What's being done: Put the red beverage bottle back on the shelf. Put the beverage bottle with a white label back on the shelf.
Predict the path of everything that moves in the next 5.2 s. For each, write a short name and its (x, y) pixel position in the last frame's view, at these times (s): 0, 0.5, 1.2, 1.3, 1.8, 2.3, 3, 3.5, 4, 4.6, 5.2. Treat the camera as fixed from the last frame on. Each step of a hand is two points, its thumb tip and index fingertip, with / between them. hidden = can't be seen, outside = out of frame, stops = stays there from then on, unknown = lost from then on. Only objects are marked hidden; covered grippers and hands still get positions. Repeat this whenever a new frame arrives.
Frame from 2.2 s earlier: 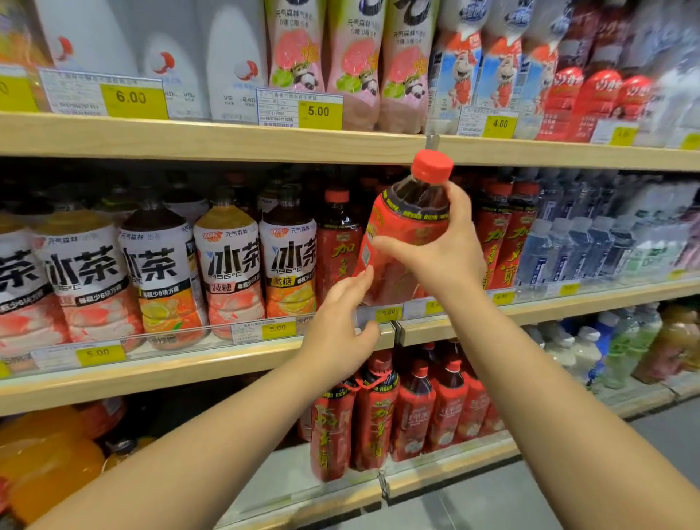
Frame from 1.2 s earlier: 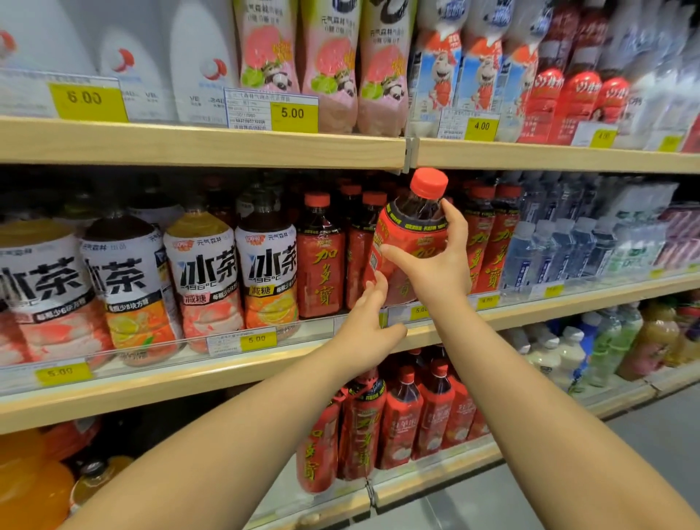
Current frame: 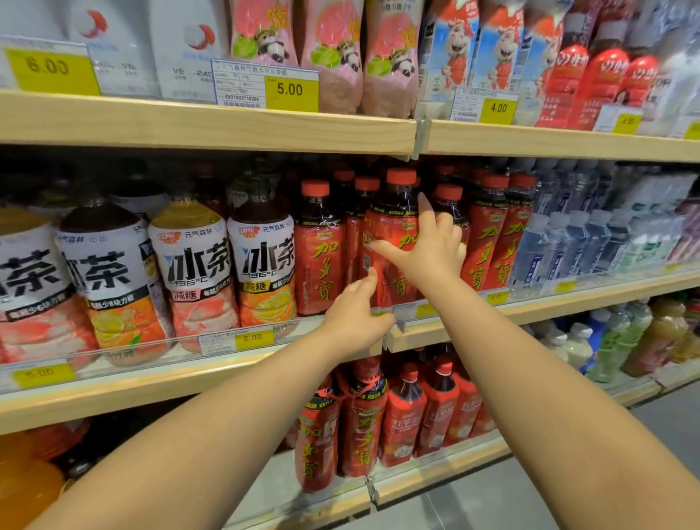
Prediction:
red herbal tea bottle: (394, 240) (392, 249) (404, 253) stops
white-label lemon iced tea bottle: hidden hidden (162, 498) (162, 498) (162, 498) (162, 491) (192, 471) (199, 396) (260, 280) (257, 243) (257, 259)
left hand: (391, 312)/(371, 263) (356, 325)/(350, 282) (161, 446)/(156, 372) (164, 444)/(156, 371) (41, 480)/(44, 392) (87, 452)/(46, 391) (106, 461)/(44, 384) (224, 466)/(210, 377) (244, 378)/(233, 319) (193, 407)/(194, 362) (200, 415)/(196, 361)
right hand: (372, 238)/(424, 194) (373, 252)/(427, 210) (268, 361)/(264, 342) (269, 360)/(265, 342) (224, 430)/(212, 401) (134, 512)/(174, 453) (181, 482)/(213, 402) (186, 413)/(225, 307) (233, 323)/(287, 250) (231, 275)/(281, 213) (228, 277)/(278, 232)

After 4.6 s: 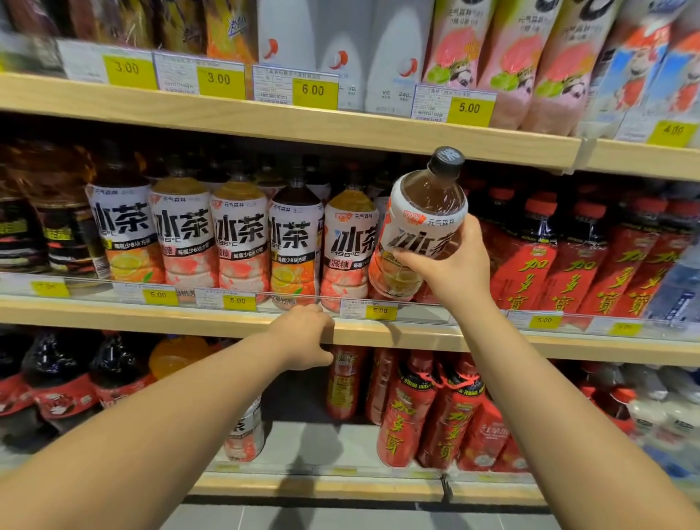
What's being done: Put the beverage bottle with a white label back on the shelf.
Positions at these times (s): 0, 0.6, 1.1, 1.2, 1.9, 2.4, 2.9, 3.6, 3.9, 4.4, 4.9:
white-label lemon iced tea bottle: (418, 229) (409, 243) (407, 245) (402, 246) (408, 244) stops
white-label peach iced tea bottle: (244, 432) (244, 432) (244, 432) (244, 432) (244, 432) (244, 432) (240, 420) (243, 413) (287, 374) (358, 278) (359, 228)
left hand: (333, 352)/(333, 319) (338, 359)/(335, 319) (340, 363)/(331, 327) (340, 363)/(333, 326) (266, 355)/(266, 309) (228, 410)/(229, 368) (255, 392)/(253, 377) (262, 344)/(238, 347) (305, 314)/(281, 312) (288, 339)/(289, 331) (292, 322)/(287, 313)
right hand: (395, 251)/(439, 208) (389, 253)/(427, 225) (384, 257)/(424, 256) (383, 254)/(422, 255) (312, 347)/(318, 300) (298, 364)/(291, 320) (299, 356)/(289, 321) (296, 371)/(292, 334) (263, 412)/(304, 352) (329, 308)/(377, 273) (331, 253)/(377, 224)

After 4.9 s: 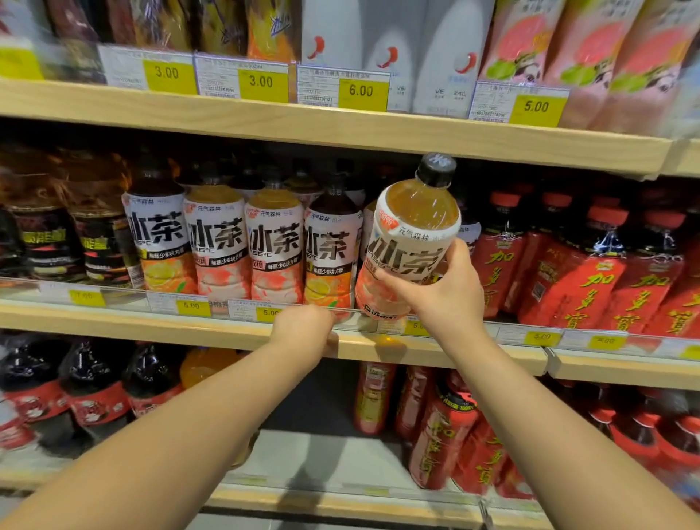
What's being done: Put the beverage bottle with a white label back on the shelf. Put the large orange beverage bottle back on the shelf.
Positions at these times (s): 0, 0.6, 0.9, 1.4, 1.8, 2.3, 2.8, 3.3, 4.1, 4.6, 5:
white-label peach iced tea bottle: (407, 240) (387, 256) (389, 249) (388, 251) (389, 261) (389, 261) hidden hidden hidden hidden hidden
large orange Fanta bottle: (210, 372) (210, 372) (210, 372) (210, 372) (210, 372) (210, 372) (205, 394) (212, 390) (254, 403) (206, 410) (232, 433)
left hand: (326, 336)/(321, 326) (316, 334)/(322, 330) (327, 338)/(323, 327) (327, 337)/(322, 324) (290, 455)/(265, 392) (255, 420)/(216, 387) (217, 424)/(194, 405) (207, 413)/(203, 406) (271, 418)/(240, 388) (230, 423)/(207, 398) (266, 453)/(249, 425)
right hand: (377, 268)/(425, 235) (362, 273)/(419, 248) (365, 265)/(413, 257) (371, 307)/(394, 276) (370, 378)/(374, 334) (287, 445)/(299, 402) (242, 447)/(260, 421) (202, 450)/(238, 410) (255, 453)/(278, 415) (220, 460)/(244, 405) (265, 485)/(288, 419)

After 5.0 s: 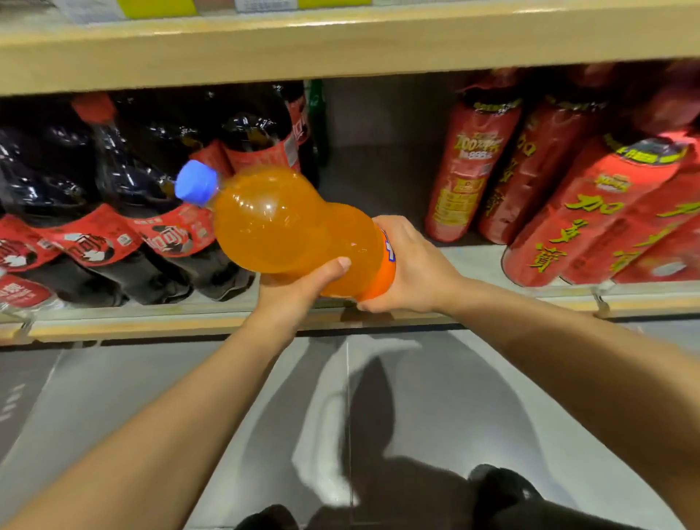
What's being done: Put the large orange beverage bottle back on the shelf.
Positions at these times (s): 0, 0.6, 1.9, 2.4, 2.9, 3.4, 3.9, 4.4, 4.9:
large orange Fanta bottle: (301, 235) (699, 303) hidden hidden hidden hidden hidden hidden hidden
left hand: (352, 263)/(313, 235) outside unknown
right hand: (354, 302)/(363, 225) (641, 395)/outside unknown

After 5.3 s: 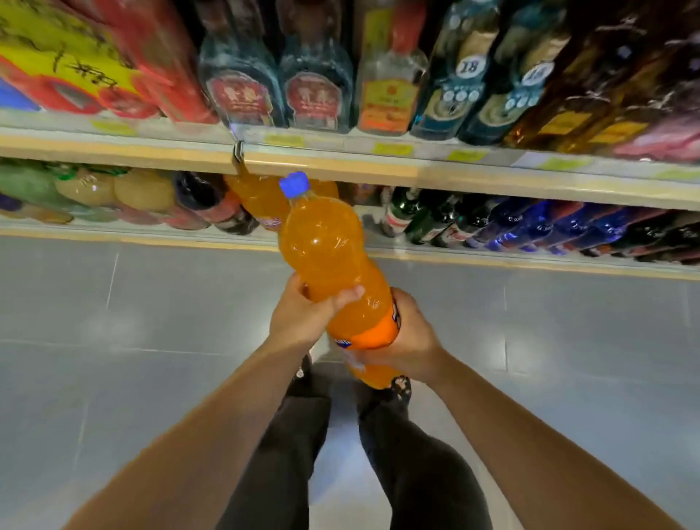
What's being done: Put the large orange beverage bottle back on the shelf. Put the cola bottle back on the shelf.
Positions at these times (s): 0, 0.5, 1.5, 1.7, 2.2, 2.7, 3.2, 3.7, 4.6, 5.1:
large orange Fanta bottle: (341, 282) (366, 255) (369, 184) (370, 184) (370, 186) (370, 195) stops
large cola bottle with red label: (213, 202) (213, 202) (213, 202) (213, 202) (213, 202) (213, 202) (213, 202) (209, 194) (195, 213) (161, 238)
left hand: (368, 284)/(328, 259) (382, 262)/(357, 245) (377, 210)/(349, 184) (376, 207)/(345, 183) (367, 209)/(344, 185) (357, 213)/(346, 197) (260, 235)/(246, 227) (195, 209)/(169, 193) (207, 240)/(157, 216) (152, 259)/(140, 249)
right hand: (346, 357)/(374, 289) (359, 308)/(377, 273) (341, 233)/(383, 204) (344, 231)/(383, 203) (357, 226)/(385, 208) (365, 250)/(366, 237) (309, 257)/(306, 249) (259, 242)/(252, 222) (225, 245)/(226, 207) (200, 258)/(189, 206)

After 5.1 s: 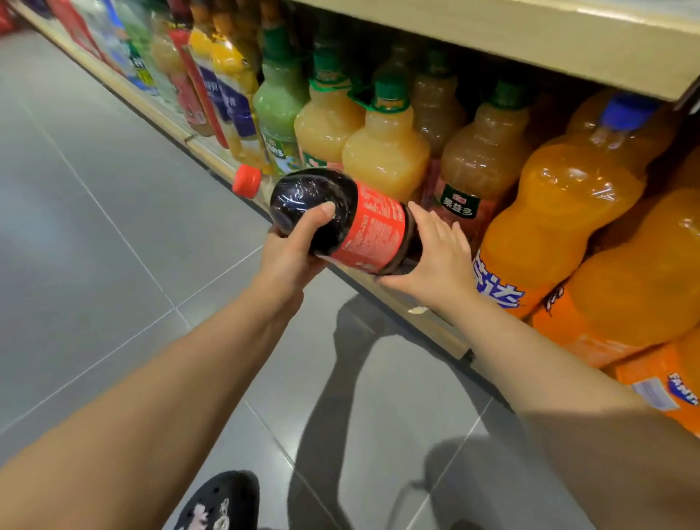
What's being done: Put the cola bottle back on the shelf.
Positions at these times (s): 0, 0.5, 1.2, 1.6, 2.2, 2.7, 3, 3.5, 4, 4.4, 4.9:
large cola bottle with red label: (345, 222) (319, 210) hidden hidden hidden outside outside outside outside outside outside
left hand: (336, 211)/(324, 202) (324, 203)/(271, 178) unknown
right hand: (371, 273)/(411, 202) (307, 281)/(356, 221) unknown

